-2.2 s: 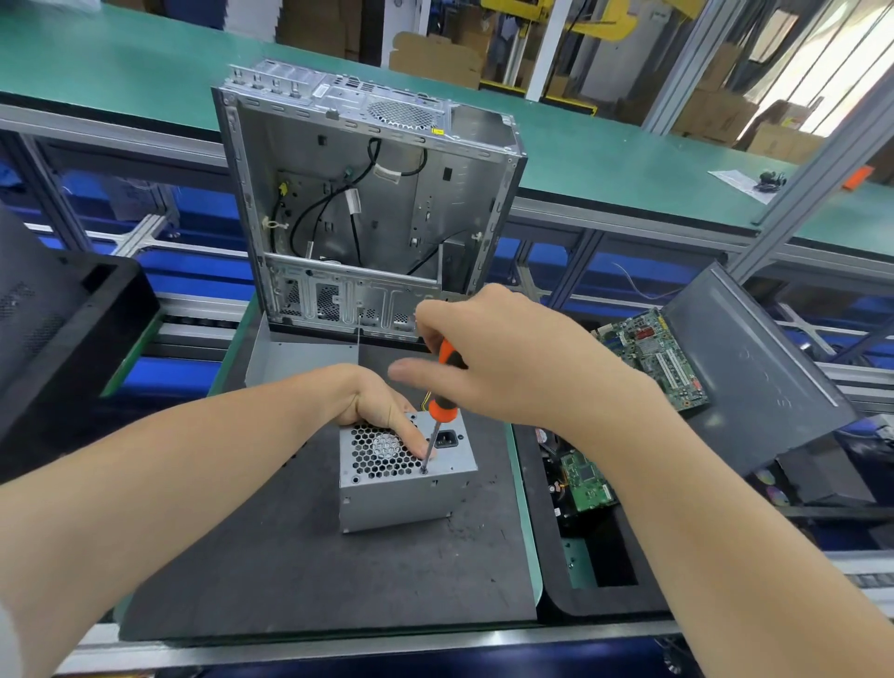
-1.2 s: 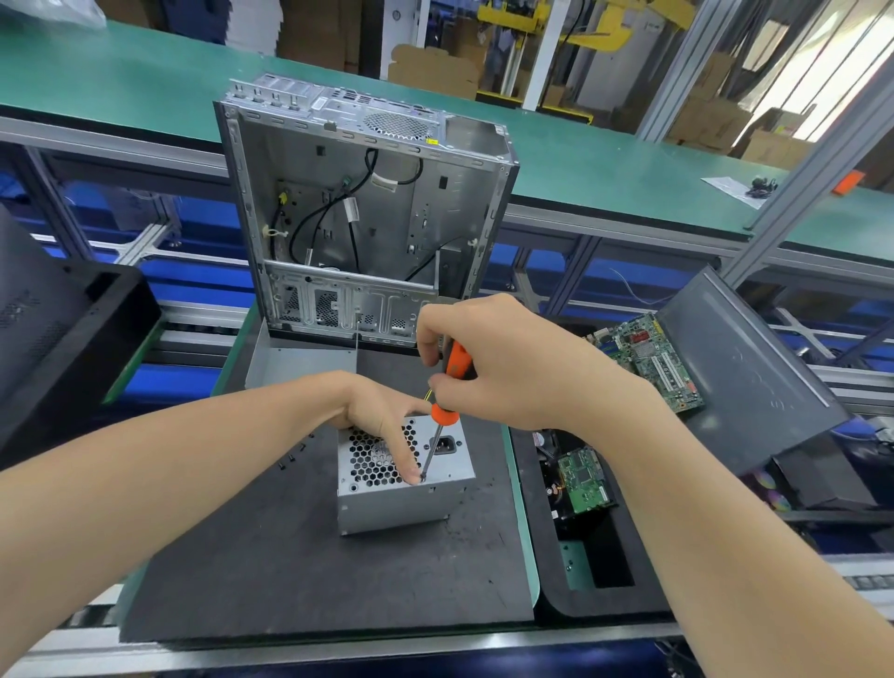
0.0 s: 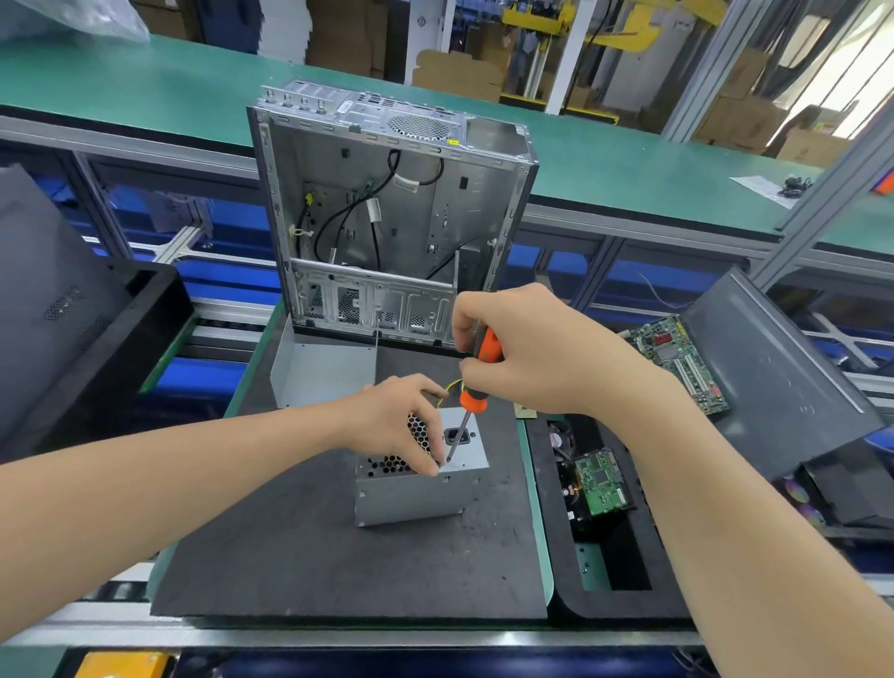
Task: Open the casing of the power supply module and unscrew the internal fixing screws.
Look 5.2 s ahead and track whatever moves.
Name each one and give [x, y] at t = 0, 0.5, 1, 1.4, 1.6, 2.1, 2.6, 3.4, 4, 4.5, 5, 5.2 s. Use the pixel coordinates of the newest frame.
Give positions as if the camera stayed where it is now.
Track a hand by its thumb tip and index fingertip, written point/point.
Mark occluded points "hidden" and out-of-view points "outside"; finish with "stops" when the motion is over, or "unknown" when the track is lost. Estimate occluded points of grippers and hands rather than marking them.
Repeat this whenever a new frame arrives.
orange and black screwdriver: [475, 396] [477, 392] [470, 391] [474, 387] [472, 382] [412, 354] [433, 356] [488, 363] [479, 361] stops
left hand: [438, 472]/[443, 459] [437, 462]/[434, 462] [437, 447]/[417, 443] [409, 442]/[410, 454] [425, 418]/[409, 425] [303, 438]/[307, 439] [328, 418]/[318, 431] [436, 428]/[462, 417] [431, 437]/[461, 417] stops
right hand: [467, 362]/[467, 348] [469, 362]/[469, 349] [455, 356]/[454, 344] [460, 354]/[460, 342] [462, 353]/[460, 341] [420, 349]/[438, 349] [445, 346]/[453, 340] [481, 325]/[498, 305] [468, 324]/[485, 301] stops

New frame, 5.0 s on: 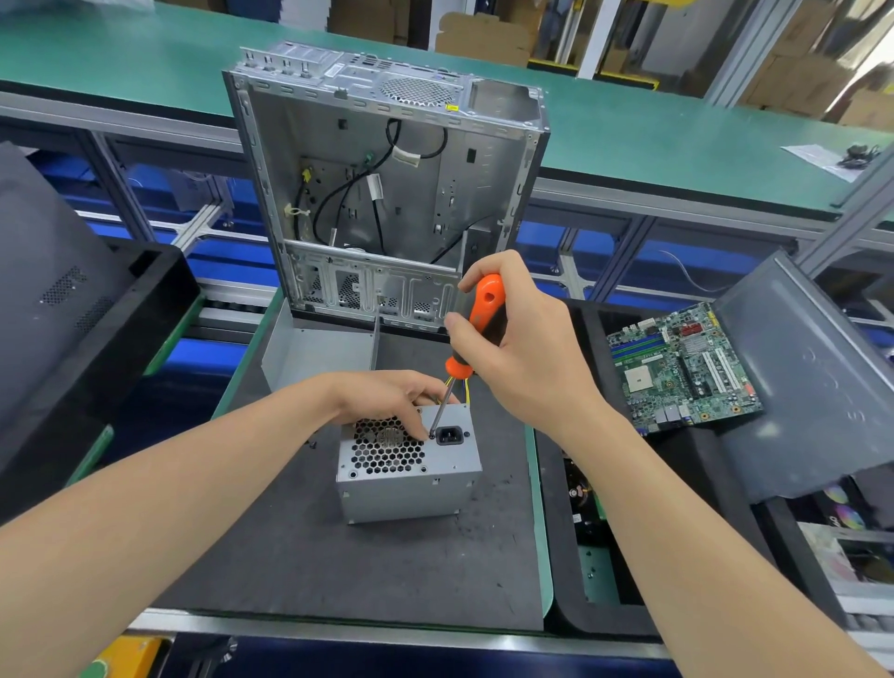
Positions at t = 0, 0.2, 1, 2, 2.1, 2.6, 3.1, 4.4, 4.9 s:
orange and black screwdriver: [462, 359] [463, 360] [457, 366] [465, 369] [465, 368] [456, 347] [436, 361] [460, 359] [451, 351]
right hand: [449, 315]/[467, 290] [450, 316]/[468, 290] [438, 327]/[467, 308] [419, 301]/[484, 308] [437, 310]/[482, 310] [436, 365]/[443, 346] [431, 348]/[419, 320] [478, 266]/[463, 313] [441, 268]/[441, 295]

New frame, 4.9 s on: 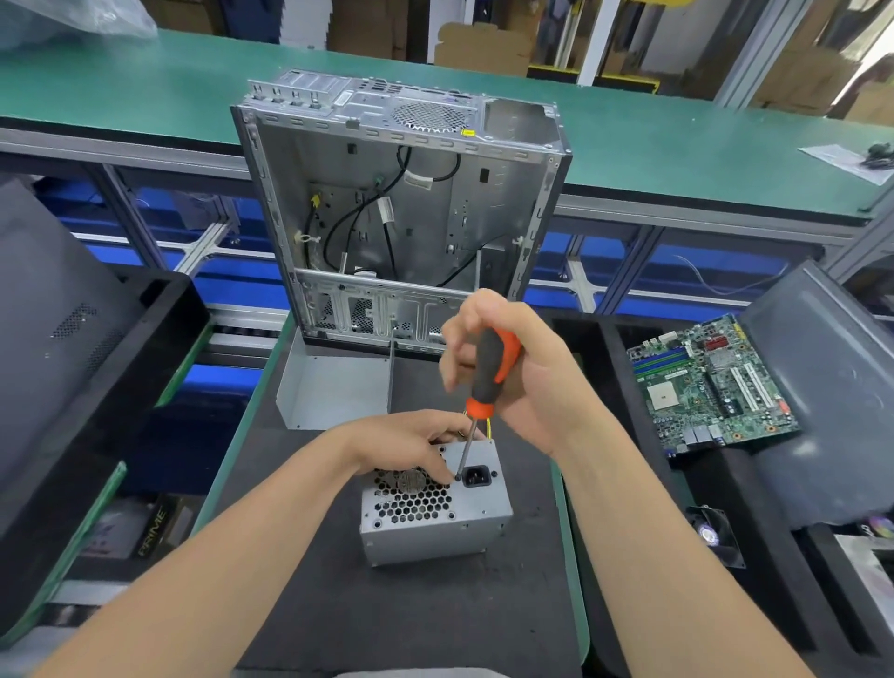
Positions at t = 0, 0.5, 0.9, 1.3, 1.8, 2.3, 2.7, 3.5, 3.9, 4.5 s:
orange and black screwdriver: [482, 400] [484, 403] [482, 405] [461, 407] [473, 419] [474, 400] [449, 408] [473, 403] [468, 420] [476, 421]
right hand: [468, 311]/[468, 339] [485, 345]/[467, 347] [436, 387]/[467, 371] [423, 333]/[469, 344] [440, 350]/[464, 362] [453, 317]/[449, 323] [458, 327]/[420, 336] [424, 356]/[481, 345] [477, 415]/[451, 394] [492, 405]/[456, 388]

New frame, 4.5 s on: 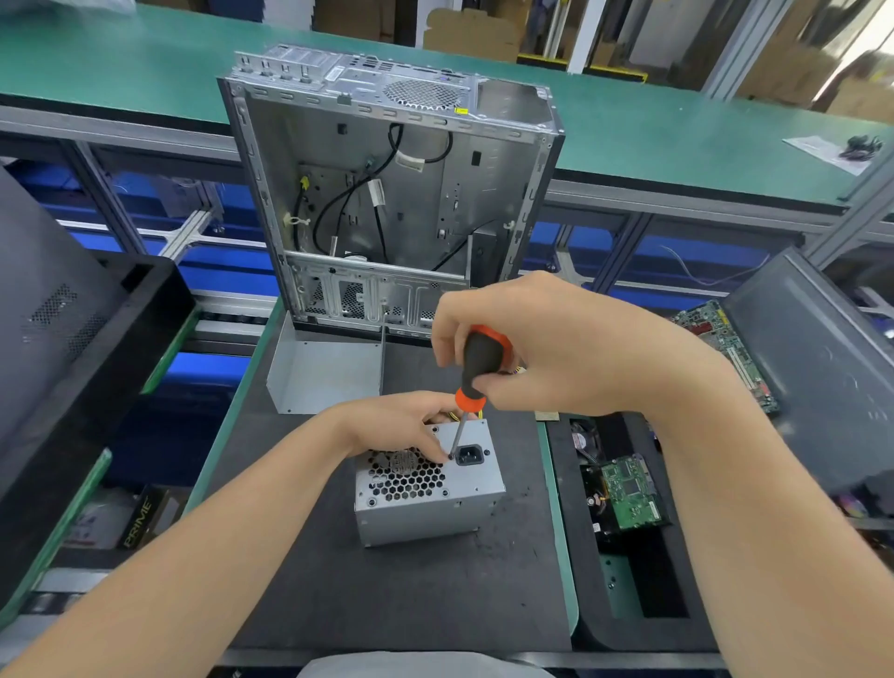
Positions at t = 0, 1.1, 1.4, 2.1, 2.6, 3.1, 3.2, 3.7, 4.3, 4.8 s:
orange and black screwdriver: [472, 393] [475, 386] [475, 389] [483, 388] [492, 386] [495, 384] [500, 380] [477, 367] [466, 376] [528, 387]
left hand: [446, 459]/[484, 423] [438, 459]/[478, 426] [444, 459]/[477, 423] [446, 457]/[453, 447] [446, 460]/[455, 447] [456, 460]/[453, 455] [457, 453]/[452, 451] [330, 415]/[327, 418] [325, 438]/[332, 434] [490, 432]/[500, 448]
right hand: [487, 378]/[452, 361] [466, 363]/[452, 349] [465, 369]/[469, 346] [491, 376]/[467, 354] [469, 352]/[489, 343] [480, 343]/[493, 340] [484, 341]/[499, 338] [466, 330]/[483, 327] [456, 341]/[470, 336] [521, 356]/[531, 352]

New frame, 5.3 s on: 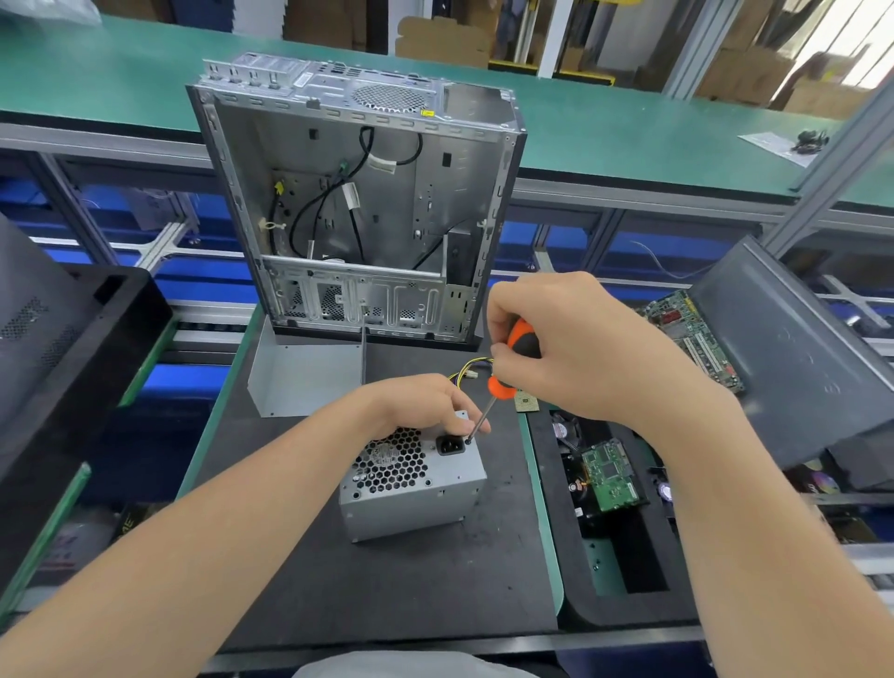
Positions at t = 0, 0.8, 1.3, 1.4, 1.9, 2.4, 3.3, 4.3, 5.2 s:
orange and black screwdriver: [504, 380] [501, 378] [482, 373] [485, 371] [502, 366] [488, 371] [484, 370] [491, 365] [483, 372]
left hand: [467, 427]/[487, 433] [471, 426]/[484, 432] [460, 437]/[481, 431] [459, 438]/[481, 431] [463, 438]/[484, 433] [461, 442]/[471, 442] [456, 439]/[467, 439] [445, 444]/[480, 435] [447, 442]/[480, 432]
right hand: [500, 353]/[509, 348] [496, 353]/[501, 348] [457, 341]/[450, 319] [465, 351]/[454, 324] [465, 311]/[519, 325] [479, 358]/[475, 340] [458, 343]/[469, 336] [451, 321]/[495, 326] [483, 353]/[458, 336]

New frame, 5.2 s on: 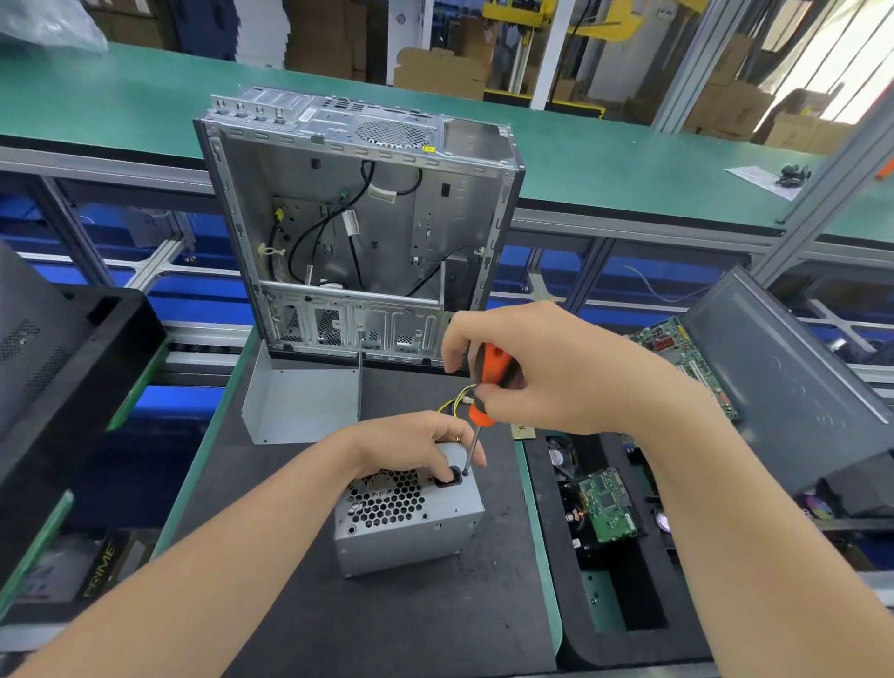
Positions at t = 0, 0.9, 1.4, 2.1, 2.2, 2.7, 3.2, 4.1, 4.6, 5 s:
orange and black screwdriver: [483, 408] [491, 417] [496, 420] [503, 415] [501, 416] [497, 418] [489, 426] [495, 421] stops
small black screw: [465, 474] [472, 485] stops
left hand: [444, 474]/[477, 463] [456, 468]/[474, 464] [457, 467]/[474, 464] [468, 486]/[480, 469] [468, 487]/[476, 470] [470, 489]/[474, 475] [459, 482]/[478, 473] [459, 475]/[476, 479] [448, 487]/[476, 476] [452, 489]/[477, 475]
right hand: [483, 388]/[459, 372] [462, 385]/[490, 378] [459, 385]/[496, 383] [478, 376]/[490, 373] [498, 396]/[482, 377] [496, 404]/[474, 382] [472, 406]/[473, 391] [481, 400]/[467, 385] [484, 395]/[469, 381] [466, 389]/[474, 378]

